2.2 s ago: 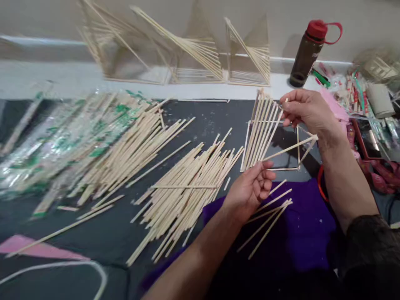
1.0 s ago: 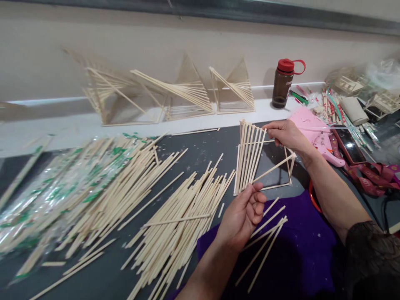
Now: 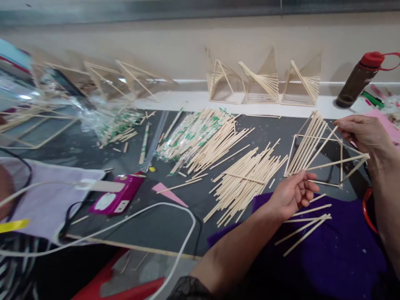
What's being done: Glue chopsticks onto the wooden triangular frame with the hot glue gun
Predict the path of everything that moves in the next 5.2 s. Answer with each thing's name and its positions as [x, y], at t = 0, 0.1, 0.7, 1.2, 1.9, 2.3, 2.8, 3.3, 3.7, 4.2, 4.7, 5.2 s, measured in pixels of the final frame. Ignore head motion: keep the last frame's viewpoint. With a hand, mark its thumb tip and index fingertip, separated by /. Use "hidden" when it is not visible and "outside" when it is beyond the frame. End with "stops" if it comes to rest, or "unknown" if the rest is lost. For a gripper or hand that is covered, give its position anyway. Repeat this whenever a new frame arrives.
wooden chopstick: [321, 148] [323, 147] [348, 136] [323, 148] [314, 155] [300, 160] [286, 166] [283, 164] [283, 164] [286, 161] [282, 194] [296, 195]
wooden chopstick: hidden hidden hidden hidden hidden [267, 159] [283, 170] [284, 171] [284, 175] [285, 172] [260, 162] [268, 166]
left hand: [302, 170]/[315, 179] [303, 170]/[315, 179] [312, 202]/[315, 204] [220, 140]/[223, 139] [229, 143]/[232, 144] [273, 151]/[271, 144] [287, 169]/[289, 165] [289, 172]/[291, 169] [289, 174]/[291, 177] [290, 175]/[293, 174] [264, 154]/[261, 151] [272, 160]/[270, 158]
right hand: [335, 123]/[337, 124] [338, 123]/[340, 123] outside/[395, 113] [356, 137]/[355, 137] [344, 144]/[342, 145] [341, 141]/[337, 143] [306, 160]/[300, 163] [297, 160]/[290, 167] [295, 163]/[288, 169] [295, 163]/[288, 166] [293, 189]/[296, 184] [327, 207]/[332, 209]

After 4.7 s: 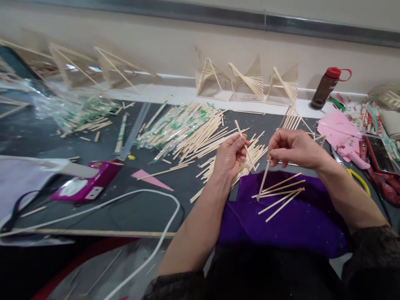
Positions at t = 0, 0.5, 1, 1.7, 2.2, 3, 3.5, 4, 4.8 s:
wooden chopstick: [264, 177] [276, 179] [295, 168] stops
wooden chopstick: [245, 145] [252, 148] [273, 153] [296, 136] [308, 123] [294, 136] stops
left hand: [248, 137]/[246, 137] [255, 142]/[253, 142] [275, 160]/[275, 160] [281, 156]/[279, 158] [278, 155]/[292, 161] [278, 153]/[291, 155] [284, 153]/[290, 155] stops
right hand: [270, 156]/[273, 153] [296, 170]/[299, 170] [281, 145]/[277, 150] [310, 109]/[309, 112] [325, 97]/[327, 99] [302, 115]/[305, 116] [301, 116]/[303, 117] [301, 117]/[300, 118] [302, 119]/[298, 120]

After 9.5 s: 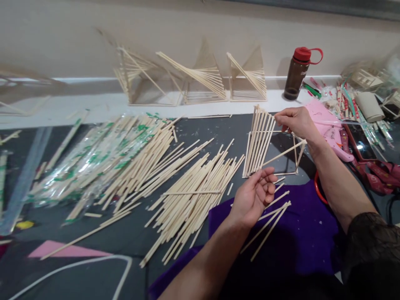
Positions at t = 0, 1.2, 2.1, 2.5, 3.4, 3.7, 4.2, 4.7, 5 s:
wooden chopstick: [267, 143] [268, 143] [265, 145] [265, 144] [263, 144] [267, 144] [266, 138] [265, 179] [259, 196]
left hand: [261, 171]/[272, 171] [259, 167]/[270, 166] [257, 168]/[263, 167] [257, 169]/[264, 168] [253, 166]/[258, 165] [255, 168]/[263, 170] [264, 178]/[259, 205] [254, 171]/[247, 159] [269, 182]/[258, 173]
right hand: [278, 120]/[274, 122] [278, 120]/[273, 121] [276, 122]/[271, 124] [278, 121]/[274, 126] [279, 125]/[278, 127] [281, 120]/[281, 121] [292, 101]/[294, 105] [259, 136]/[273, 143] [261, 162]/[264, 169]

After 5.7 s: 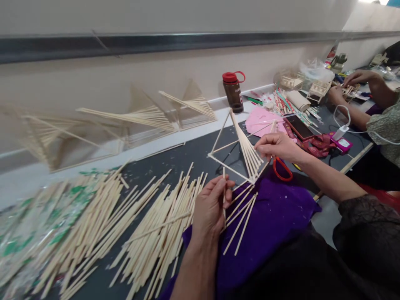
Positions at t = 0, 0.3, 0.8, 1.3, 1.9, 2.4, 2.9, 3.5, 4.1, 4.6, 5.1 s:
wooden triangular frame with chopsticks: [241, 150] [235, 159] [232, 158] [224, 153] [229, 156] [227, 157] [223, 157] [227, 153] stops
wooden chopstick: [224, 197] [225, 198] [227, 197] [217, 198] [216, 197] [217, 199] [218, 197] [221, 198] [220, 200] [213, 190] [202, 179]
pink hot glue gun: [281, 129] [281, 129] [281, 129] [281, 129] [281, 129] [281, 129] [281, 129] [280, 136] [293, 121] [279, 130] [247, 162]
left hand: [231, 179]/[230, 178] [231, 178]/[228, 178] [231, 178]/[229, 178] [216, 177]/[216, 178] [217, 178]/[217, 178] [218, 179]/[219, 178] [220, 178]/[219, 178] [225, 178]/[224, 178] [222, 179]/[223, 178] [222, 178]/[222, 177] [228, 167]/[224, 161]
right hand: [256, 151]/[255, 153] [248, 170]/[247, 169] [244, 163]/[237, 150] [229, 173]/[223, 163] [248, 127]/[243, 119] [246, 132]/[242, 134] [240, 135]/[238, 138] [280, 139]/[284, 137] [288, 122]/[291, 126] [272, 136]/[264, 139] [250, 178]/[255, 178]

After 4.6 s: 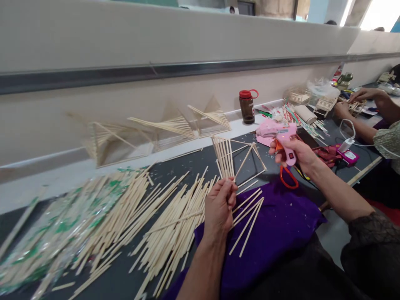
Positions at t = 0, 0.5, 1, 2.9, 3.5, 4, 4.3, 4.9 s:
wooden chopstick: [226, 190] [220, 177] [220, 172] [272, 95] [284, 108] [254, 153] [223, 176] [210, 187]
pink hot glue gun: [286, 140] [256, 167] [263, 175] [295, 190] [303, 169] [303, 162] [251, 135] [240, 155]
left hand: [234, 180]/[234, 180] [241, 169]/[238, 163] [241, 167]/[243, 166] [273, 104]/[275, 103] [289, 120]/[290, 119] [270, 153]/[268, 155] [232, 163]/[233, 168] [214, 170]/[212, 175]
right hand: [280, 144]/[273, 147] [259, 181]/[263, 181] [271, 186]/[270, 183] [305, 190]/[297, 187] [312, 172]/[303, 168] [305, 172]/[297, 163] [249, 146]/[241, 149] [240, 163]/[242, 171]

